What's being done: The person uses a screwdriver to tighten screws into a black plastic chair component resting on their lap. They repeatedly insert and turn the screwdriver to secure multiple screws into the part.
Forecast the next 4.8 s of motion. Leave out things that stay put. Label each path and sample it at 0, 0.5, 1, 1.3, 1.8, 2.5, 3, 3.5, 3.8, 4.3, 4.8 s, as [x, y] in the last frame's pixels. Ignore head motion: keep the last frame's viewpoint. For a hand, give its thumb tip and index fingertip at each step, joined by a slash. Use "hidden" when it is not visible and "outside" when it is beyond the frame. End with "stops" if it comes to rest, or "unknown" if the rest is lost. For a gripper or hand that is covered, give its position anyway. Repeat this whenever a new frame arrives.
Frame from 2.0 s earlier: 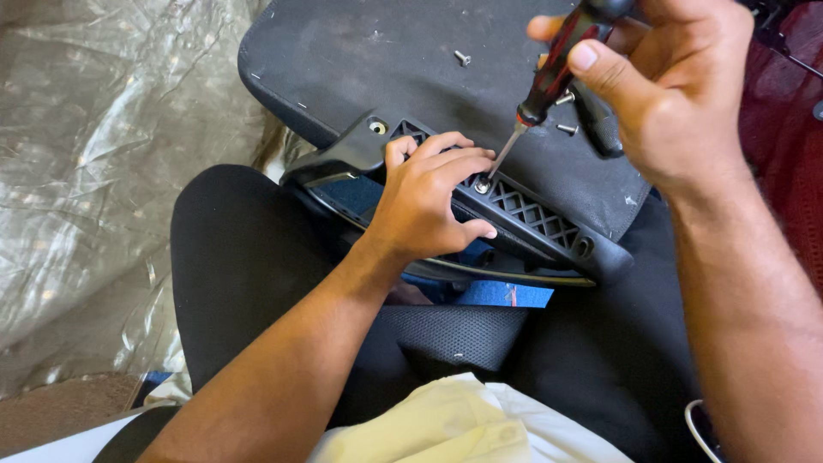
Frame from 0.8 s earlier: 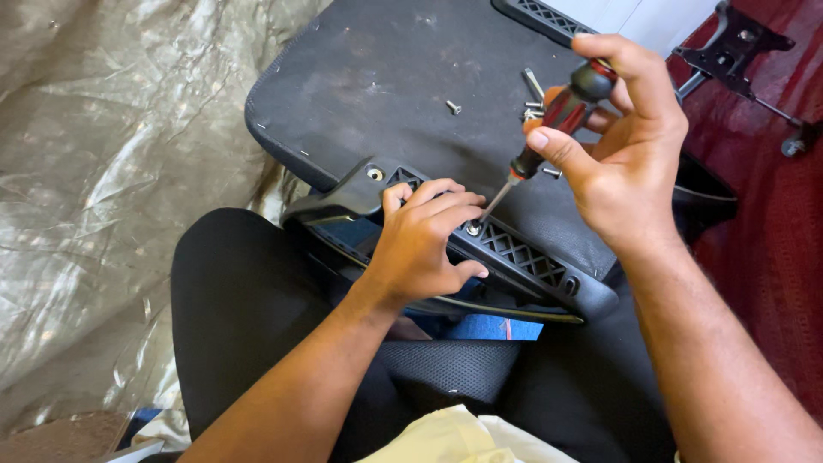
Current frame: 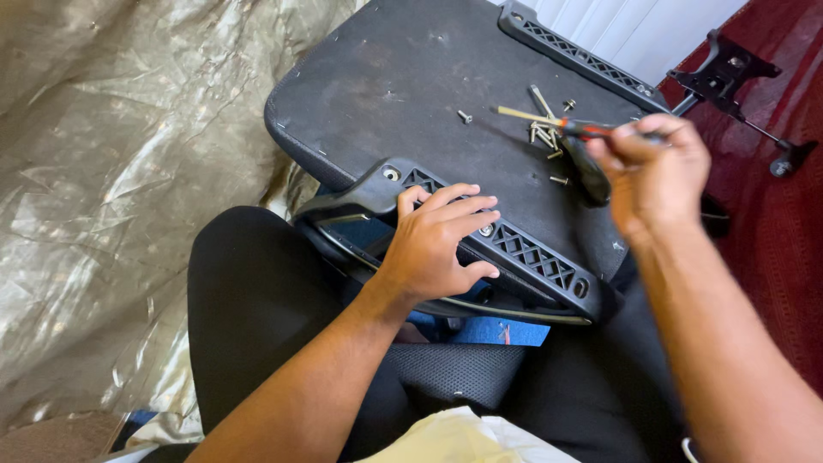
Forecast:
red and black screwdriver: [585, 131] [516, 163] stops
large black-handled screwdriver: [572, 145] [572, 145] [574, 143] [652, 100] [622, 132] [586, 136] [578, 140] [580, 133] [576, 140] stops
left hand: [490, 274]/[495, 221] [496, 271]/[499, 215] [497, 274]/[501, 219] [500, 274]/[504, 215] [502, 276]/[498, 202] [500, 274]/[502, 208] stops
right hand: [620, 129]/[647, 118] [520, 190]/[526, 168] [588, 174]/[603, 156] [670, 142]/[687, 125] [672, 109]/[723, 45] [595, 99]/[652, 41] [568, 107]/[627, 41] [598, 102]/[634, 19] [579, 117]/[627, 41] [609, 95]/[633, 35] [591, 109]/[633, 52]

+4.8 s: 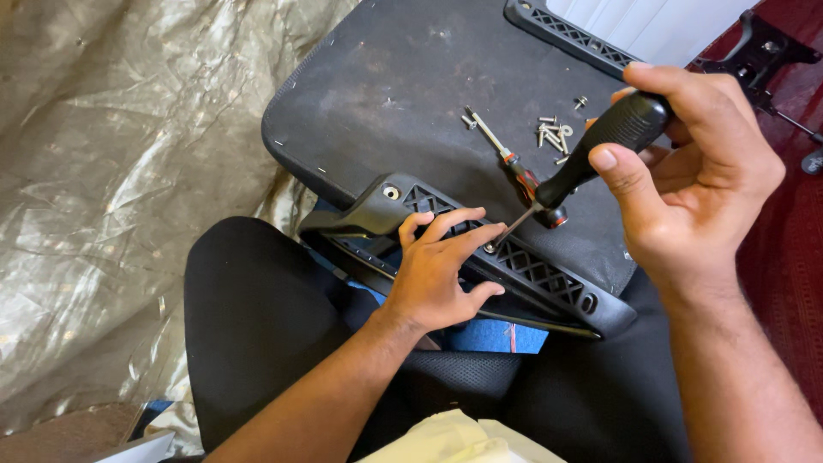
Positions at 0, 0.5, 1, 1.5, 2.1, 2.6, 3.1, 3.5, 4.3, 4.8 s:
right hand: [590, 144]/[637, 85] [598, 150]/[646, 76] [593, 168]/[662, 94] [552, 170]/[633, 92] [539, 157]/[589, 81] [562, 156]/[592, 62] [568, 160]/[629, 88] [556, 157]/[625, 75] [581, 169]/[647, 100] [587, 173]/[636, 61]

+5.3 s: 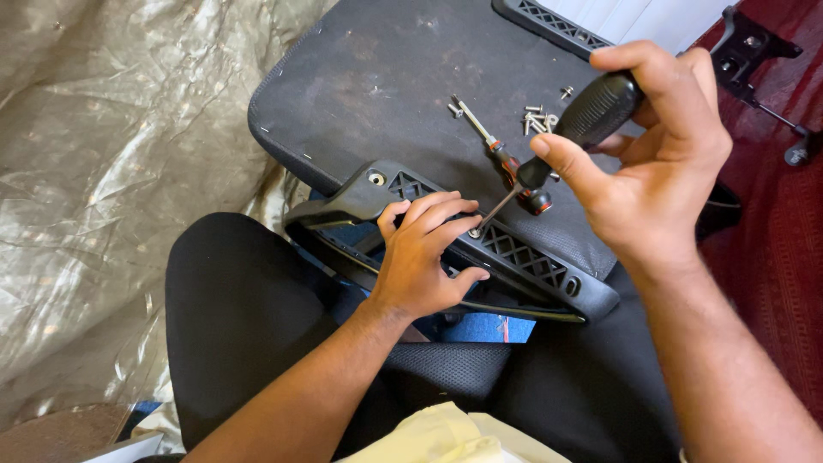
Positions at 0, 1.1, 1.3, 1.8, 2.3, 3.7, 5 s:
large black-handled screwdriver: [548, 158] [547, 161] [558, 154] [543, 158] [534, 149] [537, 155] [547, 158]
left hand: [483, 279]/[480, 219] [560, 223]/[534, 150] [583, 208]/[552, 159] [570, 207]/[529, 197] [564, 189]/[534, 186] [565, 191]/[529, 194] [537, 226]/[527, 159]
right hand: [533, 140]/[594, 70] [539, 136]/[593, 68] [525, 145]/[579, 78] [572, 133]/[585, 49] [541, 122]/[564, 59] [549, 117]/[580, 49] [557, 128]/[581, 72]

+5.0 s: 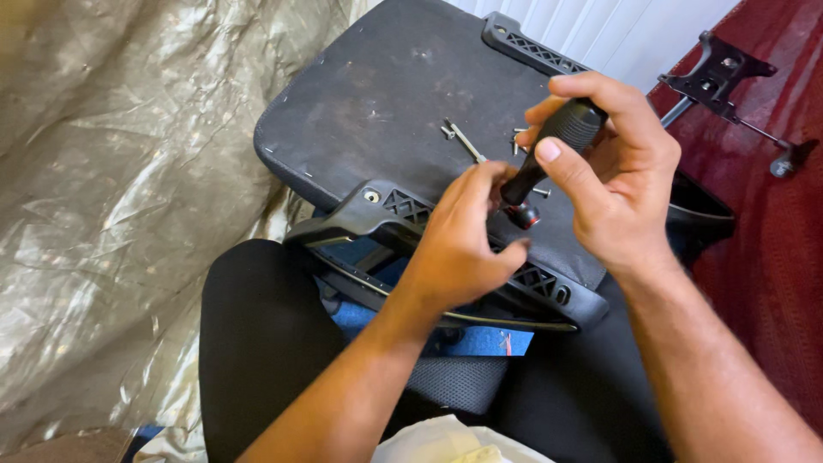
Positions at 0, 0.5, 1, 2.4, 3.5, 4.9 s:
large black-handled screwdriver: [529, 174] [517, 172] [521, 173] [490, 157] [495, 165] [507, 166]
left hand: [524, 237]/[511, 174] [448, 254]/[435, 278] [457, 235]/[449, 232] [460, 240]/[425, 230] [457, 240]/[427, 244] [459, 240]/[438, 233]
right hand: [535, 146]/[554, 95] [519, 157]/[535, 88] [511, 149]/[549, 95] [498, 146]/[487, 52] [490, 163]/[517, 69] [508, 121]/[538, 79]

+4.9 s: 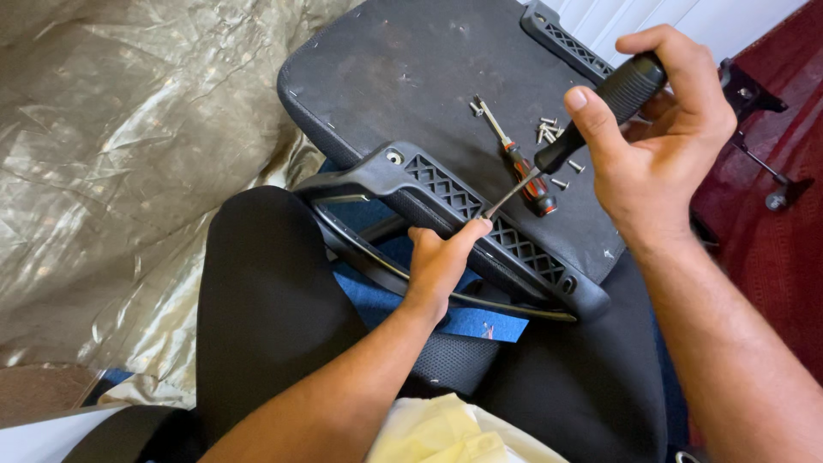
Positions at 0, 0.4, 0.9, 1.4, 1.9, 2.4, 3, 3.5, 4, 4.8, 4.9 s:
large black-handled screwdriver: [566, 143] [560, 143] [571, 149] [572, 141] [583, 139] [595, 145] [635, 131] [590, 119] [585, 110] [577, 121] [576, 121]
black plastic chair armrest: [469, 242] [470, 240] [467, 238] [469, 240] [472, 241] [473, 239] [482, 243] stops
silver screw: [485, 219] [485, 220] [483, 219] [487, 219] [490, 220] [490, 219] [503, 216] stops
silver screw: [475, 109] [475, 109] [475, 109] [475, 109] [475, 109] [475, 109] [475, 109] [475, 109] [486, 106] [492, 116] [492, 115]
left hand: [486, 218]/[459, 211] [490, 231]/[455, 224] [487, 231]/[455, 213] [491, 236]/[463, 224] [492, 240]/[461, 219] [493, 245]/[458, 217] [502, 251]/[459, 212] [490, 224]/[447, 204] stops
right hand: [577, 97]/[619, 57] [585, 115]/[622, 30] [585, 105]/[629, 68] [596, 117]/[628, 43] [658, 72]/[661, 18] [640, 114]/[672, 49] [707, 110]/[739, 80] [623, 121]/[668, 107] [619, 116]/[672, 94] [591, 124]/[641, 105] [590, 121]/[640, 103]

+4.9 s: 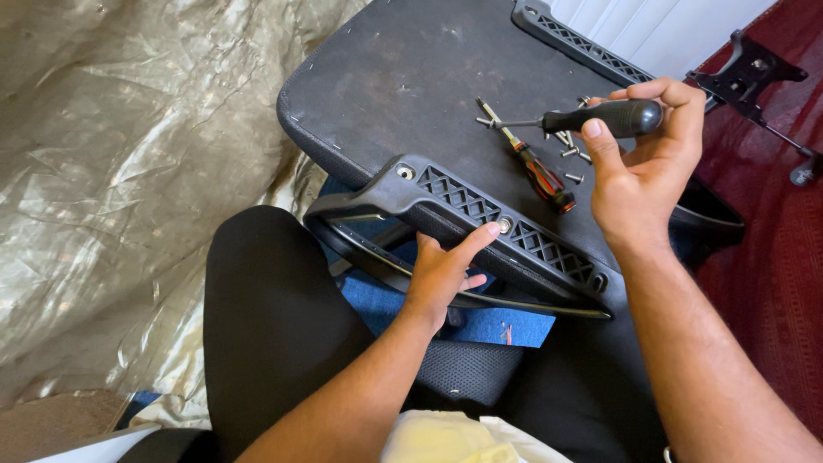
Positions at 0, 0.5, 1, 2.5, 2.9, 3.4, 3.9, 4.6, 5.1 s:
large black-handled screwdriver: [571, 122] [580, 120] [592, 119] [580, 145] [551, 135] [546, 141] [532, 149] [542, 144] [540, 142]
silver screw: [485, 122] [482, 124] [487, 130] [446, 177] [417, 158] [413, 166] [402, 174] [408, 168] [411, 168]
left hand: [491, 231]/[451, 215] [492, 230]/[451, 216] [490, 230]/[450, 215] [394, 180]/[395, 177] [411, 176]/[401, 178] stops
right hand: [586, 121]/[636, 99] [610, 120]/[662, 89] [628, 112]/[687, 91] [635, 141]/[697, 115] [605, 135]/[663, 103] [602, 146]/[649, 108] [582, 141]/[627, 115] [592, 143]/[637, 112] [590, 142]/[637, 112]

